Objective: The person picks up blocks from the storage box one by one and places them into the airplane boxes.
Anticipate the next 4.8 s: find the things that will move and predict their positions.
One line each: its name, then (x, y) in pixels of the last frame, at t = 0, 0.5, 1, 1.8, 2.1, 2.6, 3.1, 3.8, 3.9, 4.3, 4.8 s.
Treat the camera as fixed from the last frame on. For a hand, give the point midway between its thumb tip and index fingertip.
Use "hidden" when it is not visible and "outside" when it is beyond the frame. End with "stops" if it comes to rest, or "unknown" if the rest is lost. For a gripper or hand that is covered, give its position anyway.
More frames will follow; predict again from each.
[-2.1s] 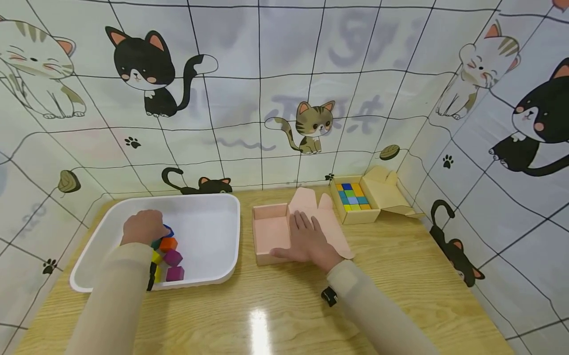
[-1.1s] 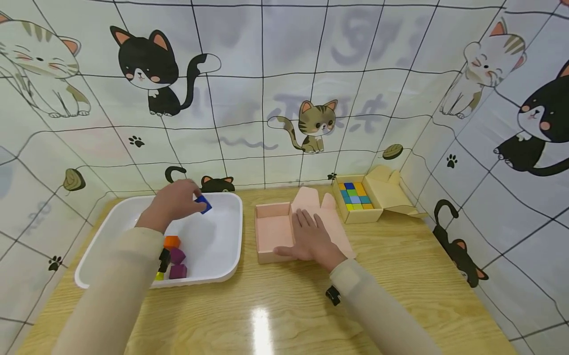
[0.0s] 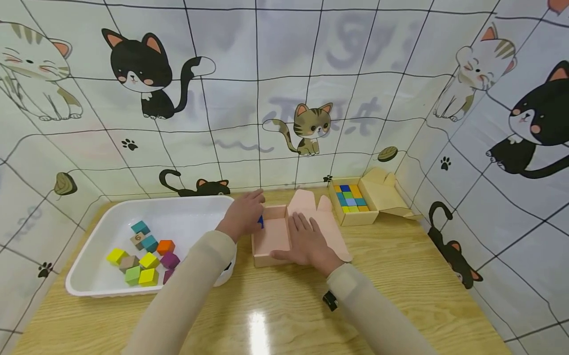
orange cube: (165, 248) (165, 248) (165, 248) (165, 248) (167, 246) (172, 230) (219, 205) (267, 216) (267, 217) (268, 220) (269, 222)
left hand: (262, 220) (261, 220) (251, 212) (168, 248) (167, 251) (171, 235) (219, 208) (268, 218) stops

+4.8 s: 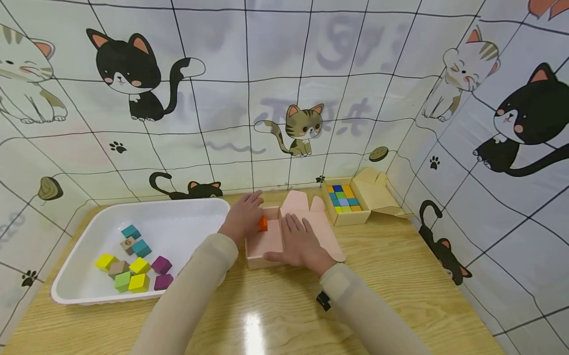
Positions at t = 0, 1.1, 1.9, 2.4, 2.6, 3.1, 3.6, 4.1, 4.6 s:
teal cube: (141, 248) (141, 248) (142, 248) (154, 233) (166, 227) (213, 209) (256, 211) (268, 218) (271, 224)
left hand: (264, 220) (140, 238) (145, 250) (157, 234) (170, 227) (217, 210) (261, 213) (271, 221) (274, 221)

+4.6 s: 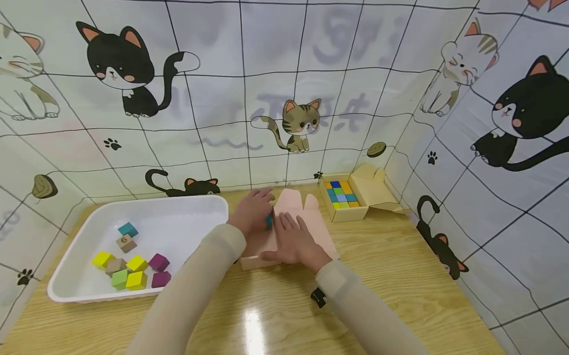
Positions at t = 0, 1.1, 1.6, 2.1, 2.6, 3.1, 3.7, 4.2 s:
purple cube: (158, 262) (158, 262) (158, 262) (159, 263) (159, 263) (158, 249) (201, 223) (241, 226)
left hand: (272, 218) (214, 202) (156, 237) (160, 263) (161, 266) (160, 252) (202, 225) (246, 223)

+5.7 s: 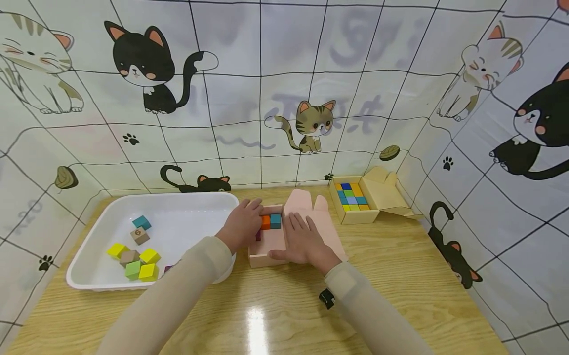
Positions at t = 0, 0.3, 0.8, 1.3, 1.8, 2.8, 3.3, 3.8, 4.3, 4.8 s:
yellow cube: (149, 256) (149, 256) (149, 256) (149, 256) (152, 257) (153, 245) (183, 227) (224, 211) (258, 216) (269, 227)
left hand: (261, 229) (260, 220) (199, 209) (150, 233) (150, 256) (154, 247) (184, 229) (225, 213) (259, 218) (272, 224)

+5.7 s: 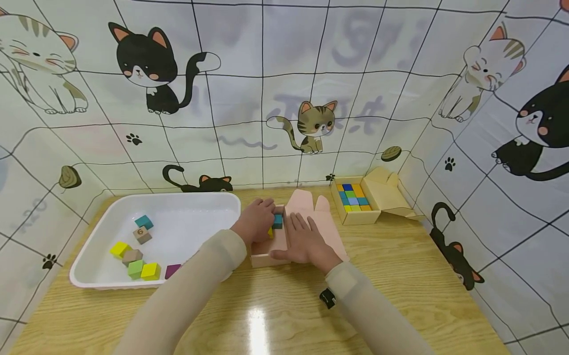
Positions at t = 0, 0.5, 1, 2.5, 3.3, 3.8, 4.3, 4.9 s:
wooden cube marked 6: (142, 235) (142, 235) (142, 235) (145, 237) (146, 238) (153, 233) (179, 222) (222, 213)
left hand: (272, 228) (273, 226) (250, 214) (144, 240) (145, 243) (152, 237) (178, 226) (220, 214)

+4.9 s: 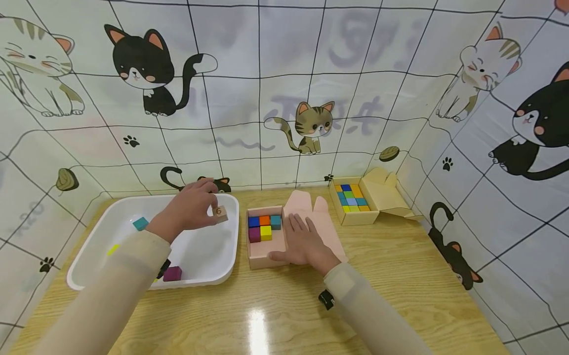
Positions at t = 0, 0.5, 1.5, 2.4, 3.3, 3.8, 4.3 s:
wooden cube marked 6: (220, 214) (253, 214) (279, 228) stops
left hand: (218, 215) (257, 217) (283, 226) (279, 220) (181, 210) (150, 218) (144, 222)

